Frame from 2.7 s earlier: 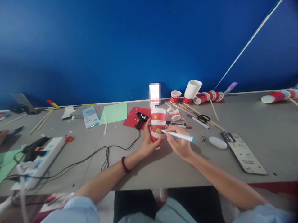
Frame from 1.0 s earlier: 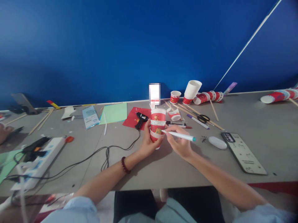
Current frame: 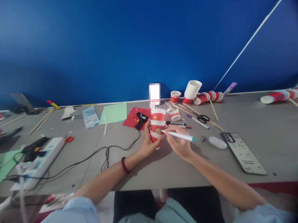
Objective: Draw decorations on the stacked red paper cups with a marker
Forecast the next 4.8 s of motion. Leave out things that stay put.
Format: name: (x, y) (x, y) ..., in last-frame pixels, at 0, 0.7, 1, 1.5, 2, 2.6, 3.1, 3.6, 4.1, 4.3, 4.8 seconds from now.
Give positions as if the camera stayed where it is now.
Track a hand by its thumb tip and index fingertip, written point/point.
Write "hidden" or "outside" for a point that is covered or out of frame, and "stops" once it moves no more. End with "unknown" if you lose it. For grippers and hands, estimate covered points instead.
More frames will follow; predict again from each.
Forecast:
white marker with teal end: (178, 135) (180, 134) (179, 136) (178, 136) (184, 133) (182, 135) stops
right hand: (167, 132)/(165, 132) (169, 131)/(167, 132) (168, 132)/(166, 133) (167, 132)/(165, 132) (173, 129)/(171, 128) (170, 130)/(168, 130) (168, 131)/(165, 132) (168, 130)/(165, 131) (168, 131)/(166, 132) (168, 131)/(166, 132) (169, 129)/(167, 128)

